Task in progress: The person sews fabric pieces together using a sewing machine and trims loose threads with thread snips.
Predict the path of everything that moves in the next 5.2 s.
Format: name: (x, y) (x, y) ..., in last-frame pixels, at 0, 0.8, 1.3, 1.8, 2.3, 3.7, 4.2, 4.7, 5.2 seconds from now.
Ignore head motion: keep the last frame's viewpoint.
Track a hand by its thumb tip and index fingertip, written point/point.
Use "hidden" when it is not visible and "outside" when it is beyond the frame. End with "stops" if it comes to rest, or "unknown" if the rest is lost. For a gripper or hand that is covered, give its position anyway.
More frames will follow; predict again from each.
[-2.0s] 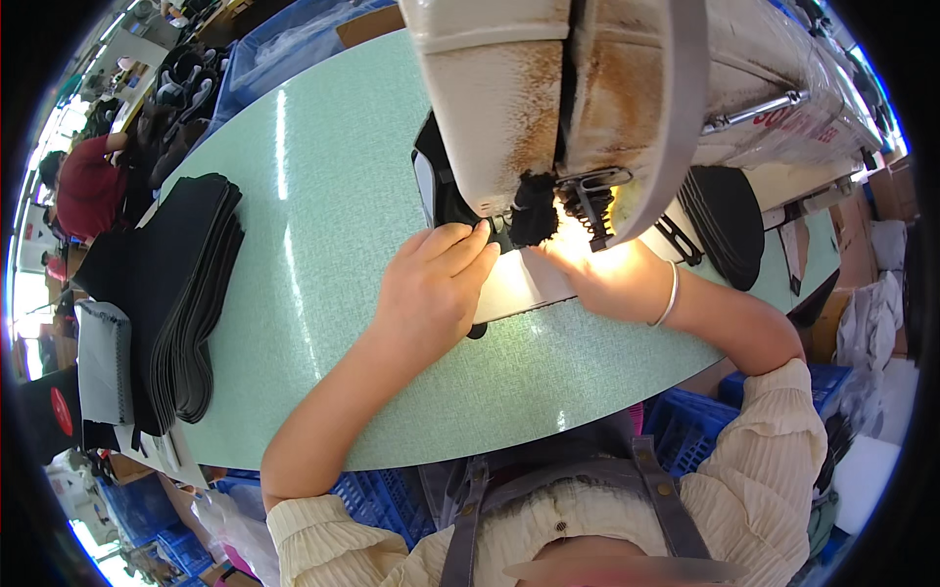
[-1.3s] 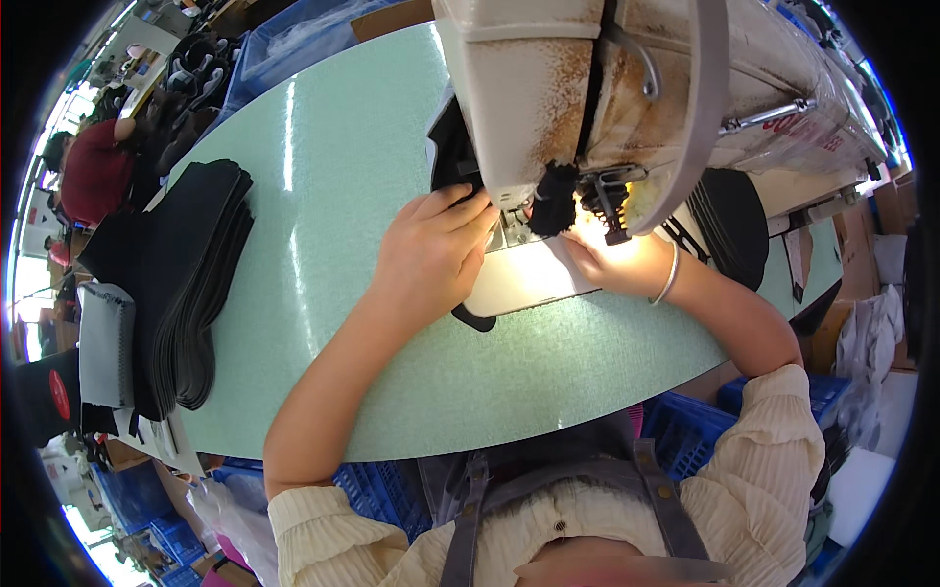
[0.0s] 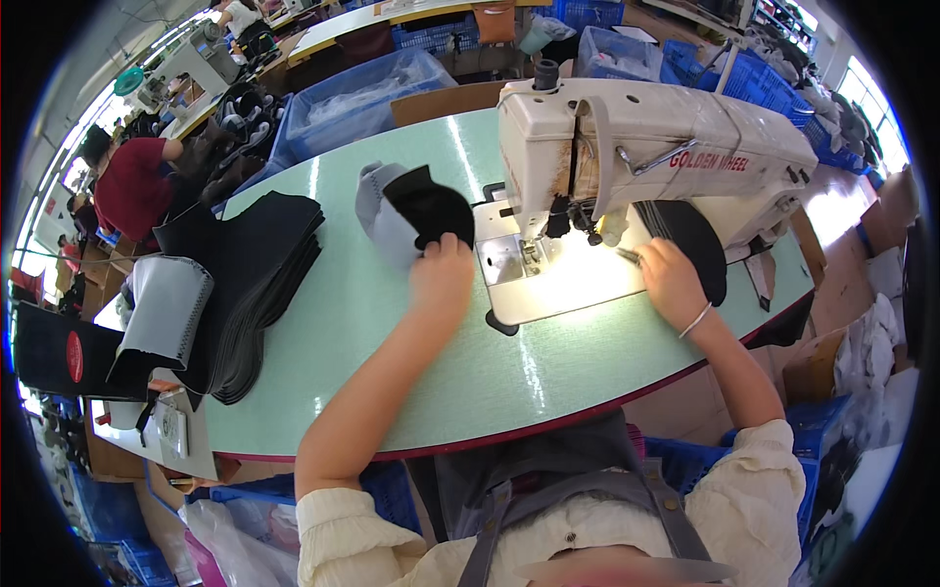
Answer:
grey and black stitched fabric boot liner: (411, 213) (407, 233) (391, 221) (444, 334) (471, 343) (435, 397) (449, 397) (449, 390) (475, 441)
black thread snips: (632, 257) (479, 271) (568, 304) (513, 358) (511, 379) (658, 280) stops
left hand: (454, 271)/(455, 258) (456, 284)/(455, 269) (418, 253)/(408, 247) (442, 361)/(428, 349) (490, 400)/(487, 375) (404, 500)/(419, 397) (425, 498)/(439, 383) (452, 460)/(454, 362) (550, 455)/(571, 403)
right hand: (647, 270)/(640, 253) (501, 289)/(499, 277) (564, 315)/(567, 292) (508, 369)/(513, 336) (521, 387)/(519, 359) (473, 326)/(462, 322) (554, 427)/(534, 396) (507, 489)/(496, 486) (529, 499)/(520, 495)

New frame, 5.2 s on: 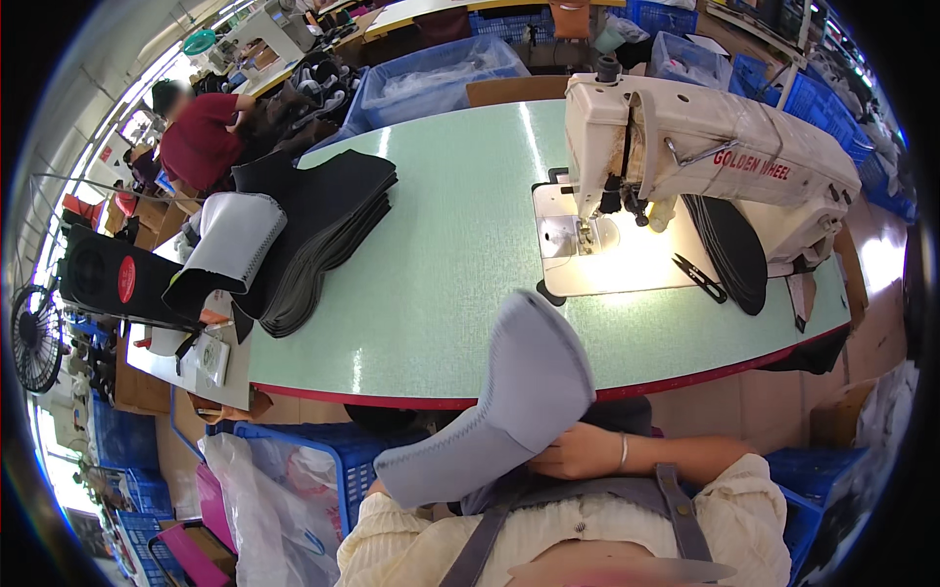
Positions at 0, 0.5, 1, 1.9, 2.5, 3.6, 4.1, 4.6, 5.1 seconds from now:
grey and black stitched fabric boot liner: (507, 404) (543, 430) (879, 358) hidden hidden hidden hidden hidden hidden
grey and black stitched fabric boot liner: (231, 245) (231, 245) (231, 245) (231, 245) (226, 244) (523, 324) (506, 337) (511, 339) (500, 343)
black thread snips: (701, 279) (701, 279) (701, 279) (701, 279) (701, 279) (701, 279) (697, 275) (660, 307) (595, 382)
left hand: (574, 428)/(603, 379) (593, 424)/(596, 409) (535, 404)/(548, 404) (243, 274)/(206, 235) (206, 237)/(210, 231) (515, 397)/(526, 310) (498, 366)/(497, 303) (565, 422)/(510, 304) (556, 412)/(505, 300)
right hand: (545, 473)/(538, 467) (633, 400)/(651, 399) unknown

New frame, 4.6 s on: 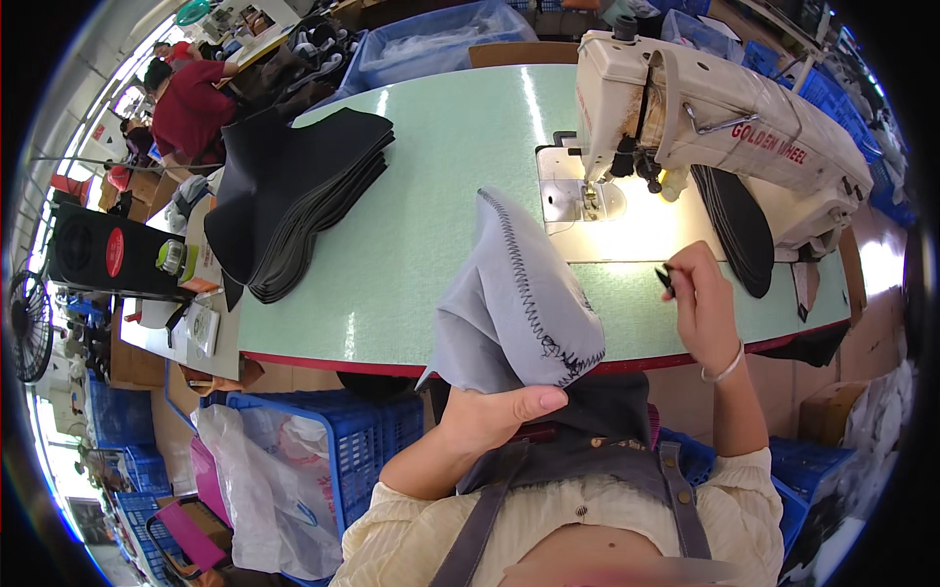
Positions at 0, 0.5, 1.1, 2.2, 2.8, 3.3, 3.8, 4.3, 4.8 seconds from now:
grey and black stitched fabric boot liner: (514, 305) (500, 309) (497, 303) stops
black thread snips: (667, 280) (604, 355) (604, 355) (605, 347) (595, 341) (601, 342) (616, 348) (657, 281) (657, 302)
left hand: (571, 399)/(511, 268) (562, 387)/(506, 263) (564, 379)/(496, 266) (573, 369)/(513, 276) (569, 363)/(520, 282) (573, 365)/(516, 276) (575, 363)/(559, 317) (570, 362)/(491, 273) (566, 356)/(524, 288)
right hand: (672, 280)/(671, 266) (603, 377)/(603, 327) (614, 368)/(608, 325) (575, 371)/(590, 317) (578, 358)/(600, 321) (589, 357)/(617, 324) (597, 362)/(613, 322) (646, 309)/(649, 268) (597, 324)/(603, 314)

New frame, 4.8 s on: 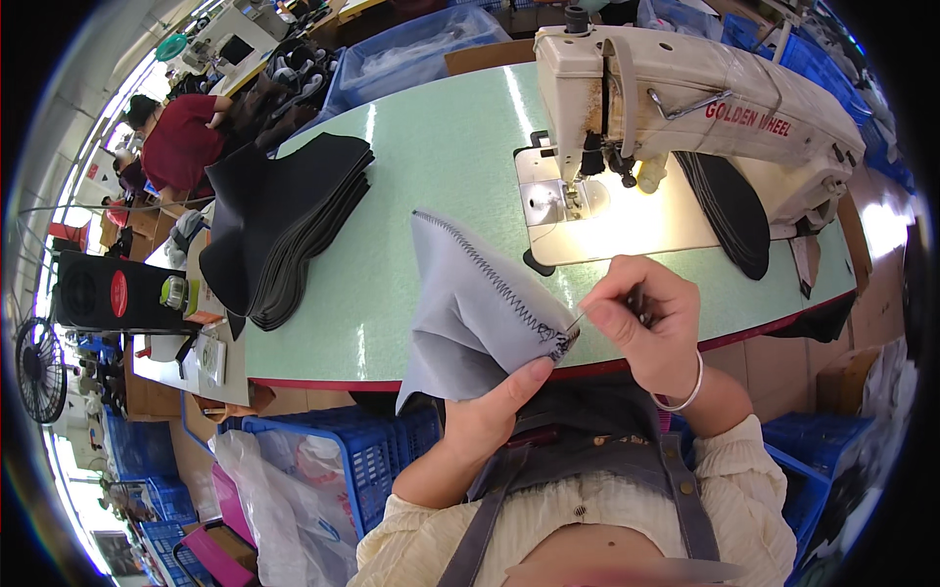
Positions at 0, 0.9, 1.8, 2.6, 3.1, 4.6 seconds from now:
grey and black stitched fabric boot liner: (474, 314) (470, 310) (449, 312) stops
black thread snips: (637, 302) (627, 335) (580, 336) (583, 335) stops
left hand: (547, 365)/(503, 298) (541, 353)/(515, 310) (523, 351)/(502, 313) stops

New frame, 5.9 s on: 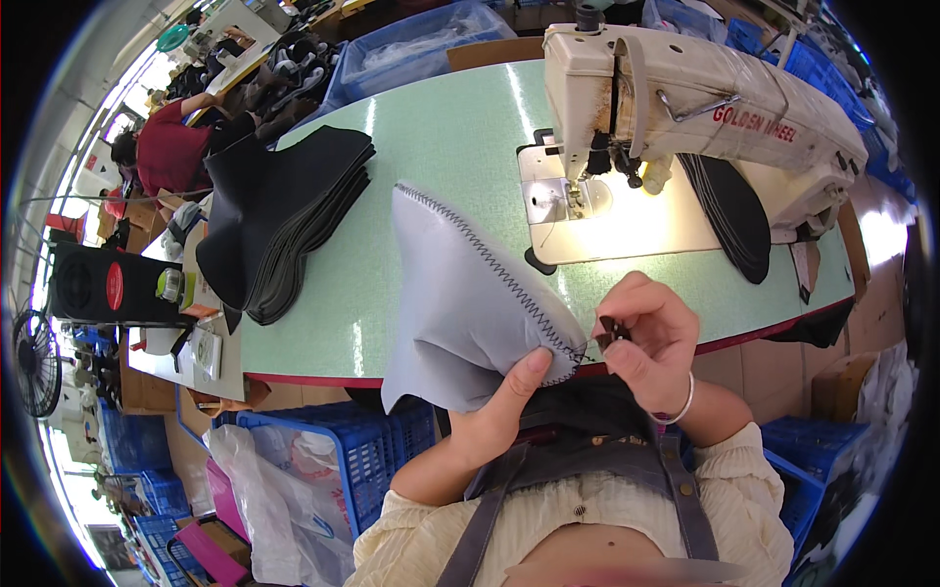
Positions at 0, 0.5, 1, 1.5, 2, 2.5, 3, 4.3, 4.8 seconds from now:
black thread snips: (613, 333) (622, 333) (601, 337) (616, 321) (607, 320) (607, 333) (588, 350) (617, 335) (596, 343)
left hand: (538, 349)/(523, 315) (523, 341)/(500, 295) (535, 346)/(492, 291) (531, 346)/(496, 294) (532, 344)/(497, 293) (521, 344)/(493, 285) (525, 345)/(499, 285) (530, 345)/(498, 284) (556, 362)/(522, 302)
right hand: (597, 356)/(600, 311) (597, 354)/(606, 319) (584, 360)/(594, 321) (601, 344)/(606, 313) (590, 343)/(598, 309) (591, 352)/(604, 317) (582, 367)/(586, 335) (597, 359)/(609, 320) (591, 354)/(609, 326)

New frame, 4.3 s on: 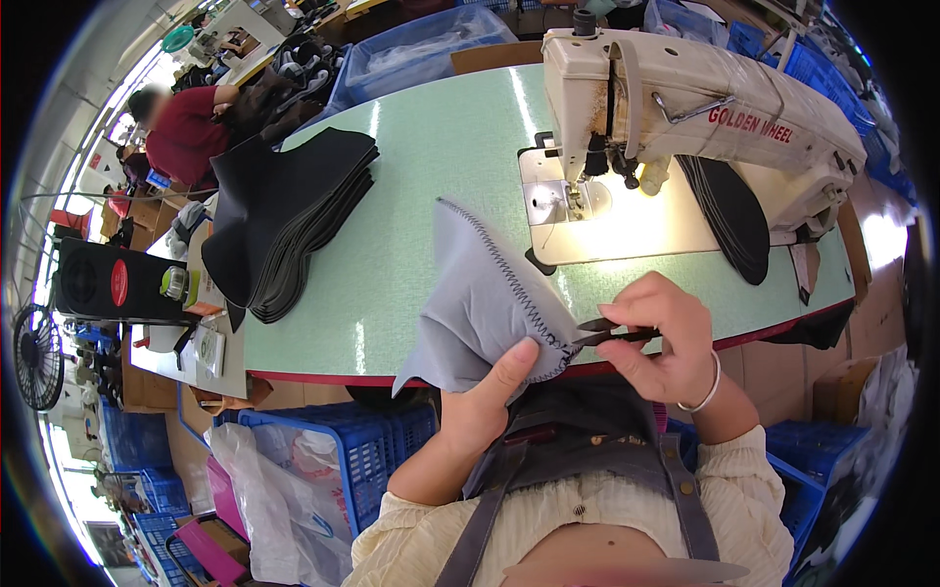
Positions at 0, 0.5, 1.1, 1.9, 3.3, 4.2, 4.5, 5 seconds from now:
grey and black stitched fabric boot liner: (485, 308) (481, 310) (482, 307) (483, 304) (477, 300) (477, 300) (478, 302) (382, 204)
black thread snips: (614, 332) (593, 339) (652, 315) (662, 296) (623, 324) (595, 328) (613, 313) (672, 261)
left hand: (528, 342)/(498, 282) (554, 358)/(521, 299) unknown
right hand: (594, 356)/(605, 317) (589, 351)/(606, 323) (623, 344)/(647, 289) (618, 296)/(628, 288) (579, 337)/(579, 318) (584, 348)/(585, 318) (598, 322)/(597, 295) (618, 289)/(606, 264)

